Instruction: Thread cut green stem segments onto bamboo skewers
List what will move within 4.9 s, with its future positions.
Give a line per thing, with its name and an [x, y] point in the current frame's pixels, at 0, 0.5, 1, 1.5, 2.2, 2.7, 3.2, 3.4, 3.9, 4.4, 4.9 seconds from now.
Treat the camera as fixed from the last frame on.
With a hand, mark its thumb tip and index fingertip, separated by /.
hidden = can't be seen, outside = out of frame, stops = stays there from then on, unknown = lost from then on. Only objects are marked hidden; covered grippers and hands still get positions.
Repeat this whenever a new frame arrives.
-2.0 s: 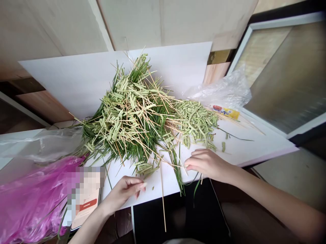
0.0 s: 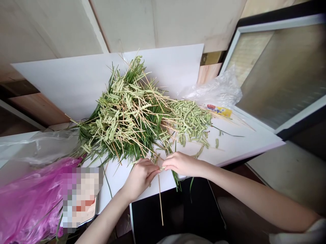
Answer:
green stem segment: hidden hidden [145, 167] [160, 165] [159, 167] [164, 184] hidden hidden hidden hidden hidden
left hand: [162, 171]/[160, 175] [155, 177]/[153, 190] [154, 168]/[154, 157] [162, 167]/[163, 165] [160, 169]/[158, 166] [166, 183]/[164, 194] [145, 174]/[145, 174] [155, 171]/[154, 158] [159, 168]/[160, 165] [163, 170]/[163, 172] [162, 184]/[158, 200]
right hand: [164, 168]/[164, 172] [175, 151]/[171, 156] [161, 165]/[151, 146] [160, 166]/[151, 157] [159, 165]/[166, 172] [164, 185]/[167, 189] [184, 156]/[182, 157] [172, 165]/[164, 153] [166, 164]/[167, 173] [165, 169]/[169, 176] [179, 166]/[181, 170]

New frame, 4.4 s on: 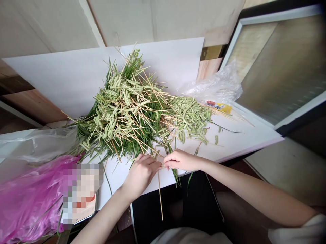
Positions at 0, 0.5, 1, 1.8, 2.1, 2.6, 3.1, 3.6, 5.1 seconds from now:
green stem segment: hidden hidden hidden [158, 162] [162, 165] [165, 175] hidden hidden hidden
green stem segment: hidden hidden hidden hidden hidden hidden [140, 163] [161, 168] [123, 187]
left hand: [163, 167]/[162, 168] [161, 180]/[158, 196] [146, 162]/[147, 155] [161, 166]/[161, 160] [162, 166]/[159, 167] [165, 177]/[163, 183] [144, 165]/[143, 162] [159, 171]/[159, 166] [126, 186]/[124, 203]
right hand: [165, 165]/[169, 172] [179, 162]/[180, 167] [172, 156]/[165, 151] [160, 159]/[166, 168] [158, 163]/[168, 170] [167, 175]/[172, 180] [176, 155]/[171, 156] [154, 153]/[157, 170] [184, 171]/[189, 175]

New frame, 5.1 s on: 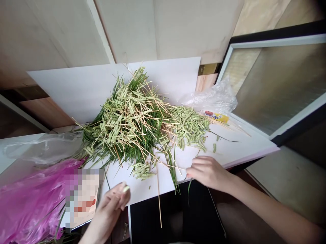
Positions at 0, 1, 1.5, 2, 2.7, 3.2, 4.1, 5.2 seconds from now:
left hand: [129, 187]/[125, 205] [137, 169]/[135, 168] [131, 172]/[129, 168] [132, 172]/[131, 169] [128, 173]/[128, 172] [130, 173]/[131, 172] [130, 173]/[131, 174] [133, 174]/[132, 175]
right hand: [183, 176]/[188, 180] [187, 163]/[169, 165] [244, 182]/[242, 191] [236, 164]/[235, 158] [212, 151]/[208, 153] [209, 147]/[209, 149] [191, 130]/[193, 133] [166, 131]/[169, 129]

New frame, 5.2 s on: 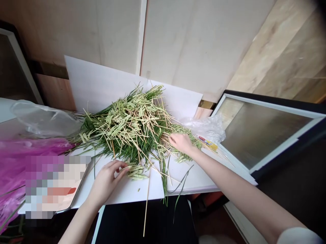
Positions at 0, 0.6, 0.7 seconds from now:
right hand: [168, 139]/[170, 138] [168, 150]/[171, 149] [170, 148]/[173, 147]

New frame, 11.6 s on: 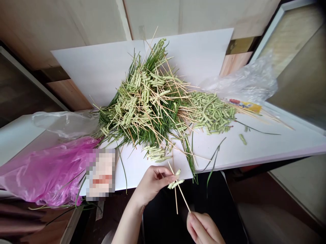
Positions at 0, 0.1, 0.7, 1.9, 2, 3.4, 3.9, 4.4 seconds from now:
green stem segment: hidden hidden hidden [162, 167] [163, 167] [171, 172] stops
left hand: [179, 177]/[174, 184] [172, 170]/[171, 175] [156, 163]/[156, 161] [164, 168]/[164, 169] [166, 169]/[165, 171] [156, 162]/[159, 170] [154, 162]/[154, 161] [154, 162]/[158, 156]

